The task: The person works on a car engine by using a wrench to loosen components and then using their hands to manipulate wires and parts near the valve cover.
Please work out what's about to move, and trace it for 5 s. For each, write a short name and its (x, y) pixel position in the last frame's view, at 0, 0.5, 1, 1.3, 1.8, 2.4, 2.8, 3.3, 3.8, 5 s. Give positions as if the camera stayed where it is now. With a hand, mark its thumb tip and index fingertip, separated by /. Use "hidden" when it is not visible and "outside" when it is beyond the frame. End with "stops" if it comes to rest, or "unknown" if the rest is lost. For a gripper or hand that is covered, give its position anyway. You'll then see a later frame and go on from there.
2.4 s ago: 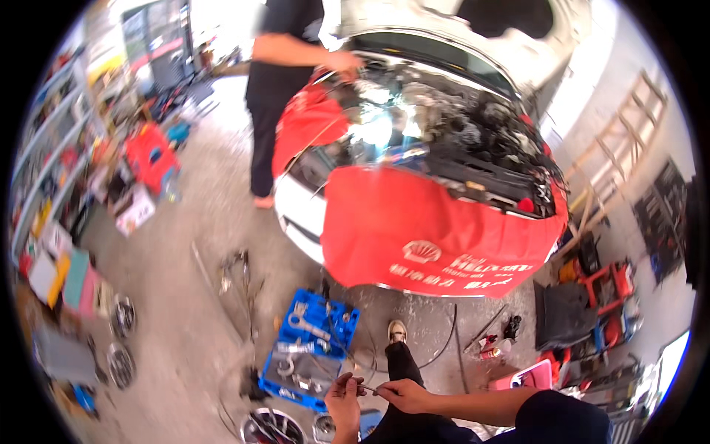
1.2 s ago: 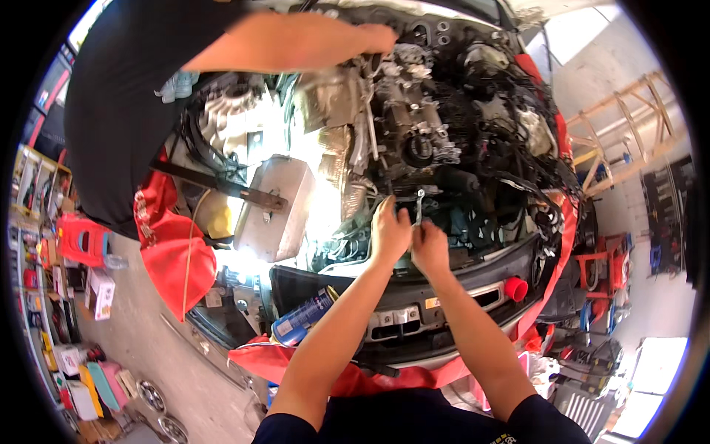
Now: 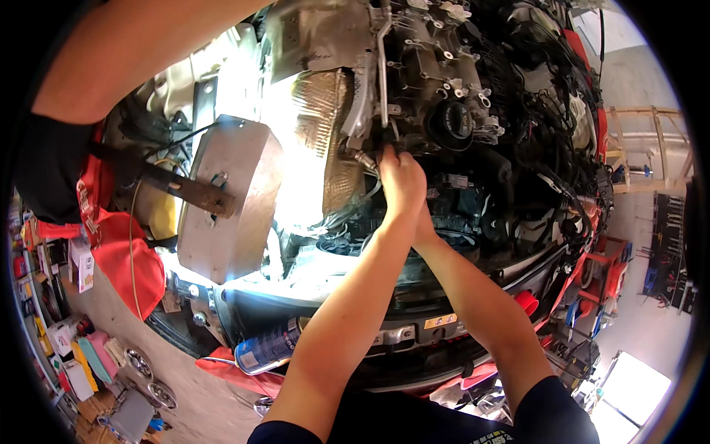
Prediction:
silver ring wrench: hidden hidden hidden hidden hidden hidden hidden hidden (365, 168) (366, 187)
left hand: (400, 149)/(393, 139) (383, 139)/(385, 133) (384, 140)/(388, 136) (374, 138)/(376, 132) (377, 138)/(375, 133) (390, 145)/(384, 135) (385, 143)/(381, 136) (386, 149)/(382, 135) (370, 145)/(370, 134) (387, 147)/(379, 141)
right hand: (379, 208)/(383, 189) (379, 203)/(383, 165) (371, 195)/(384, 183) (368, 206)/(373, 205) (384, 173)/(361, 207) (379, 172)/(363, 205) (377, 173)/(364, 209) (370, 169)/(349, 195) (370, 174)/(350, 210) (354, 199)/(348, 200)

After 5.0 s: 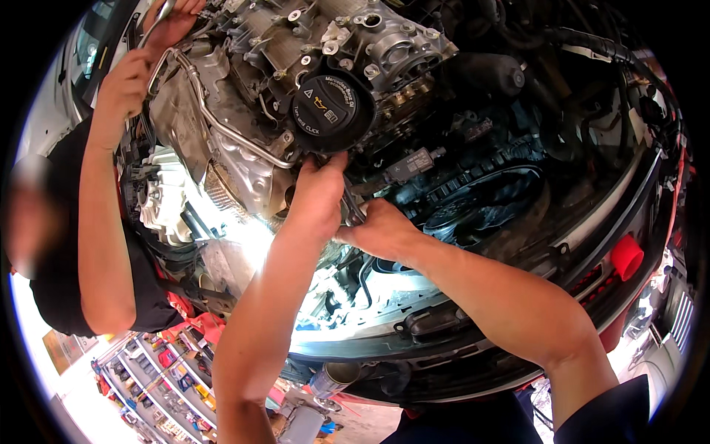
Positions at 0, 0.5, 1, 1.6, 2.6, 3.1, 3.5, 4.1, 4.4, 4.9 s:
silver ring wrench: (351, 206) (335, 205) (319, 203) hidden (517, 209) (469, 203) (406, 155) (380, 197) (341, 207) (353, 203)
left hand: (342, 149)/(339, 142) (349, 155)/(339, 146) (321, 159)/(324, 162) (341, 181)/(342, 177) (348, 123)/(348, 123) (329, 136)/(330, 134) (322, 154)/(337, 148) (319, 168)/(328, 162) (307, 182)/(308, 175) (333, 156)/(340, 151)
right hand: (335, 235)/(349, 223) (328, 232)/(336, 233) (328, 216)/(342, 231) (357, 183)/(365, 209) (512, 218)/(517, 216) (480, 208)/(488, 204) (408, 160)/(403, 153) (394, 211)/(394, 202) (356, 226)/(350, 206) (354, 209)/(366, 212)

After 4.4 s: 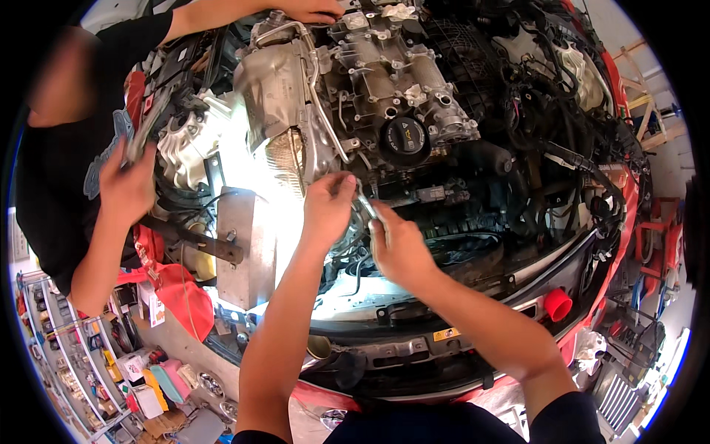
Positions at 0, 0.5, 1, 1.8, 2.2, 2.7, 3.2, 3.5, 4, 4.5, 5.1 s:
silver ring wrench: (367, 208) (366, 212) hidden hidden (353, 214) (356, 208) (358, 202) (383, 191) (438, 239) (458, 238) (459, 228)
left hand: (352, 180)/(347, 176) (362, 173)/(367, 171) (363, 165)/(367, 161) (342, 162)/(354, 160) (334, 165)/(344, 165) (342, 163)/(351, 160) (350, 167)/(360, 162) (344, 165)/(353, 162) (355, 158)/(358, 157) (360, 154)/(364, 152) (357, 151)/(359, 150)
right hand: (377, 223)/(374, 209) (368, 215)/(374, 221) (371, 223)/(378, 219) (371, 199)/(358, 220) (364, 201)/(359, 214) (359, 207)/(356, 213) (377, 206)/(371, 213) (386, 208)/(385, 209) (452, 261)/(457, 254) (475, 256)/(479, 250) (474, 251)/(478, 243)

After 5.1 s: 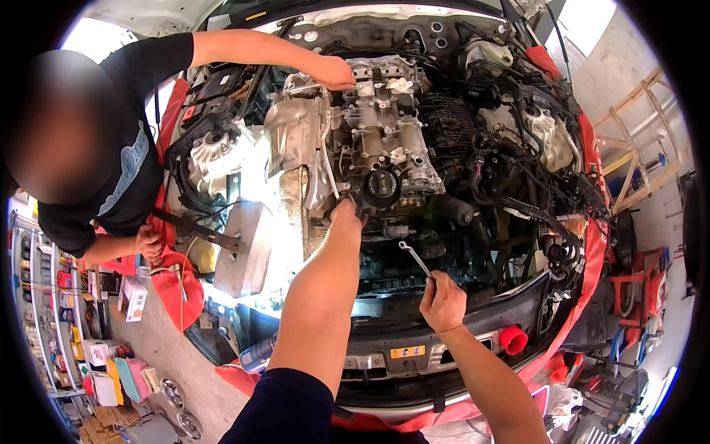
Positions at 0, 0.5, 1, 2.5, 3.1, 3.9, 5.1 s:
silver ring wrench: (418, 261) (379, 250) hidden hidden hidden hidden hidden
left hand: (349, 196)/(350, 196) (363, 219)/(356, 217) (367, 213)/(360, 210) (358, 211)/(356, 205) (356, 208)/(358, 204) (345, 206)/(354, 210) (349, 218)/(347, 213)
right hand: (430, 280)/(433, 273) (381, 252)/(382, 264) (365, 245)/(363, 256) (360, 244)/(353, 251) (362, 240)/(351, 244) (358, 248)/(351, 249) (350, 235)/(347, 241)

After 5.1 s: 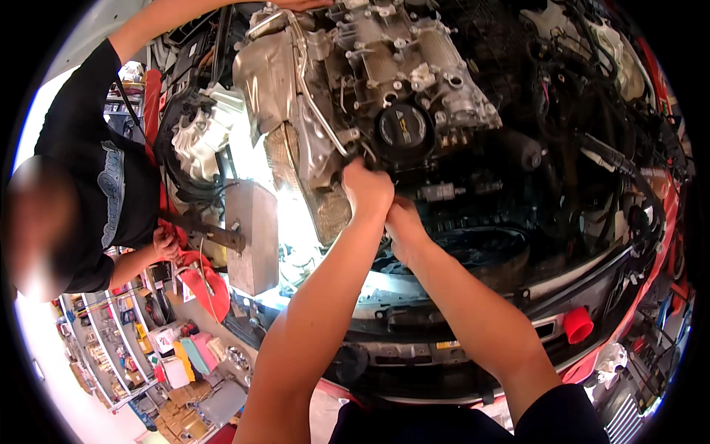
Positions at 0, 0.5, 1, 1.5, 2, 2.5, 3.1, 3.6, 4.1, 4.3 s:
silver ring wrench: hidden hidden hidden hidden hidden (465, 225) (505, 257) (488, 265) stops
left hand: (372, 172)/(371, 164) (362, 164)/(364, 151) (361, 156)/(373, 149) (365, 160)/(372, 152) (363, 162)/(362, 164) (362, 169)/(368, 156) (367, 143)/(371, 140) (357, 148)/(364, 149) (352, 144)/(361, 146) (352, 144)/(359, 145)
right hand: (376, 197)/(372, 206) (381, 197)/(373, 205) (381, 202)/(375, 204) (379, 188)/(371, 197) (370, 196)/(373, 196) (475, 242)/(477, 239) (511, 259)/(510, 251) (503, 259)/(501, 251) stops

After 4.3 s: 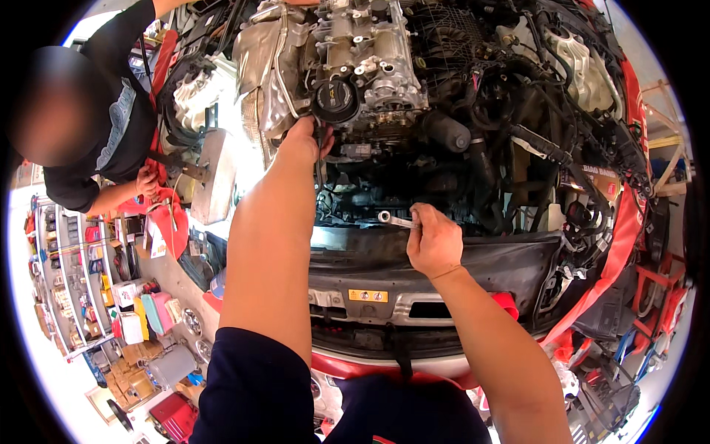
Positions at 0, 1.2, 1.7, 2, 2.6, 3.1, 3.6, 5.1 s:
silver ring wrench: (401, 222) (411, 215) (415, 215) (419, 214) (419, 215) (414, 219) (417, 216) (419, 215)

